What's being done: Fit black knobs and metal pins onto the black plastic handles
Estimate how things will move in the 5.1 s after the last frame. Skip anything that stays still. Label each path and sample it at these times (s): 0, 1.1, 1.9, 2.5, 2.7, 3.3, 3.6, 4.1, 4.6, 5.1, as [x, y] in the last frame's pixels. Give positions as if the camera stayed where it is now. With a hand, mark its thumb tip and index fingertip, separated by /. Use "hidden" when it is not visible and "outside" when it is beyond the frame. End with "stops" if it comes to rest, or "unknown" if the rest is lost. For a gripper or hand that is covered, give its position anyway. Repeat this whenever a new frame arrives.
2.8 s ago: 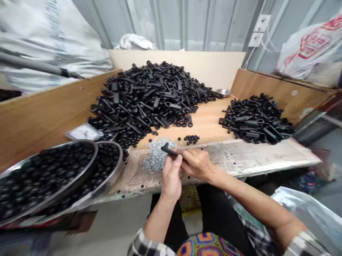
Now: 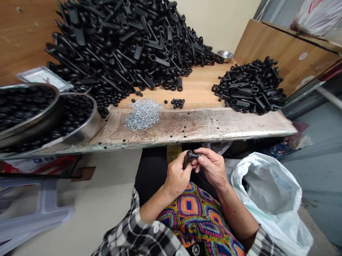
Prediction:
black plastic handle: [188, 159] [236, 123] [273, 108] hidden hidden hidden hidden hidden hidden hidden
black plastic handle: hidden hidden hidden hidden [121, 79] [116, 75] [144, 131] [151, 142] [151, 147] [155, 153]
small black knob: hidden hidden hidden hidden hidden hidden hidden hidden [180, 104] [186, 134]
left hand: [190, 162]/[194, 155] [196, 146]/[190, 125] [165, 133]/[161, 124] [158, 133]/[154, 122] [156, 134]/[152, 122] [152, 127]/[148, 120] [156, 126]/[159, 121] [164, 139]/[161, 136] [161, 147]/[163, 146] [155, 145]/[168, 146]
right hand: [198, 159]/[195, 153] [248, 125]/[242, 124] [273, 111]/[275, 108] [156, 94]/[153, 94] [134, 86]/[132, 87] [127, 90]/[123, 92] [155, 145]/[155, 145] [192, 113]/[189, 111] [182, 108]/[181, 109] [188, 135]/[185, 132]

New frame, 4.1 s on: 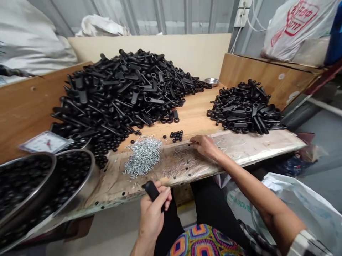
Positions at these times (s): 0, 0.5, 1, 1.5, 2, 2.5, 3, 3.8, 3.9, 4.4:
black plastic handle: [154, 194] [154, 200] [159, 213] [181, 217] [184, 214] [186, 212] [186, 213] [192, 207] [193, 205] [198, 196]
small black knob: hidden [179, 137] [191, 177] [209, 202] [205, 208] [195, 212] [194, 213] [197, 212] [197, 209] [206, 196]
left hand: [168, 188]/[165, 182] [165, 198]/[168, 193] [159, 201]/[173, 198] [185, 214]/[189, 203] [189, 220]/[185, 195] [188, 218]/[189, 201] [185, 217]/[184, 199] [191, 215]/[185, 195] [192, 212]/[189, 193] [208, 194]/[205, 180]
right hand: [193, 145]/[190, 144] [182, 142]/[181, 141] [193, 180]/[189, 174] [212, 204]/[208, 198] [207, 203]/[203, 207] [196, 208]/[191, 209] [196, 216]/[189, 212] [199, 210]/[195, 211] [200, 207]/[196, 210] [212, 217]/[204, 210]

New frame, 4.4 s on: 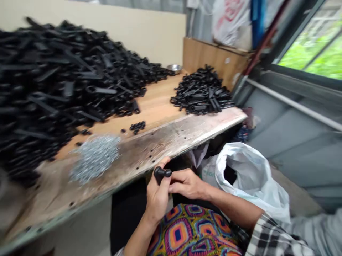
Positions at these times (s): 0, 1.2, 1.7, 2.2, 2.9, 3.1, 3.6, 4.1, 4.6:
black plastic handle: [160, 175] [230, 108] hidden hidden hidden hidden hidden hidden hidden
black plastic handle: hidden hidden hidden [49, 133] [57, 162] [60, 174] [121, 146] [126, 147] [122, 144]
small black knob: hidden hidden hidden hidden hidden hidden hidden [147, 120] [133, 123]
left hand: [169, 170]/[168, 161] [155, 153]/[147, 147] unknown
right hand: [172, 188]/[166, 185] [228, 106]/[228, 110] [188, 123]/[188, 120] [64, 141]/[65, 140] unknown

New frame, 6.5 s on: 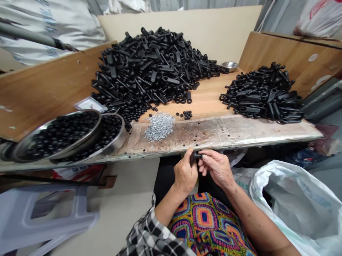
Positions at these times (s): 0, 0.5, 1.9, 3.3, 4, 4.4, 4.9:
black plastic handle: [193, 158] [196, 161] [209, 148] hidden hidden hidden hidden
black plastic handle: hidden hidden hidden hidden [147, 105] [148, 104] [160, 127]
small black knob: [200, 156] [200, 160] [215, 145] hidden hidden hidden hidden
left hand: [192, 159]/[191, 149] [194, 163]/[193, 153] [209, 151]/[205, 138] [186, 133]/[189, 132] [180, 134]/[185, 135] [180, 133]/[185, 133] [166, 125]/[170, 124]
right hand: [203, 157]/[199, 154] [203, 157]/[200, 159] [218, 143]/[215, 145] [199, 111]/[197, 110] [151, 109]/[148, 107] [152, 109]/[151, 107] [174, 116]/[175, 118]

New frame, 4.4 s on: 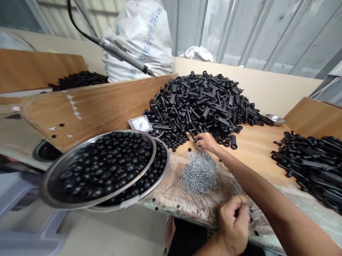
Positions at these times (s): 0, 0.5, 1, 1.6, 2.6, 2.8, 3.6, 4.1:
black plastic handle: [193, 137] [214, 181] [219, 176] [247, 196] outside outside outside outside
left hand: [245, 207]/[251, 208] [227, 186]/[226, 181] [218, 181]/[213, 176] [253, 203]/[243, 197] outside outside outside outside
right hand: [197, 144]/[195, 141] [238, 175]/[237, 176] [270, 207]/[265, 203] [264, 202]/[260, 200] outside outside outside outside

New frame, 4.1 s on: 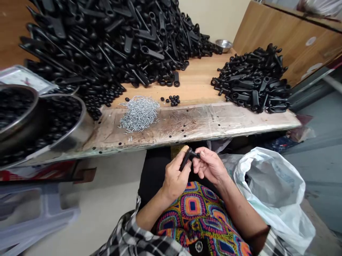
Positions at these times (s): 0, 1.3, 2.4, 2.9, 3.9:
black plastic handle: [186, 159] [196, 157] [202, 128] [240, 120] [291, 110]
small black knob: [198, 155] [201, 155] [209, 128] hidden hidden
left hand: [189, 162]/[187, 148] [192, 161]/[192, 147] [198, 131]/[204, 121] [198, 133]/[199, 132] [189, 127]/[186, 119]
right hand: [201, 153]/[196, 154] [203, 149]/[201, 154] [226, 117]/[221, 107] [198, 116]/[194, 109] [297, 113]/[299, 114]

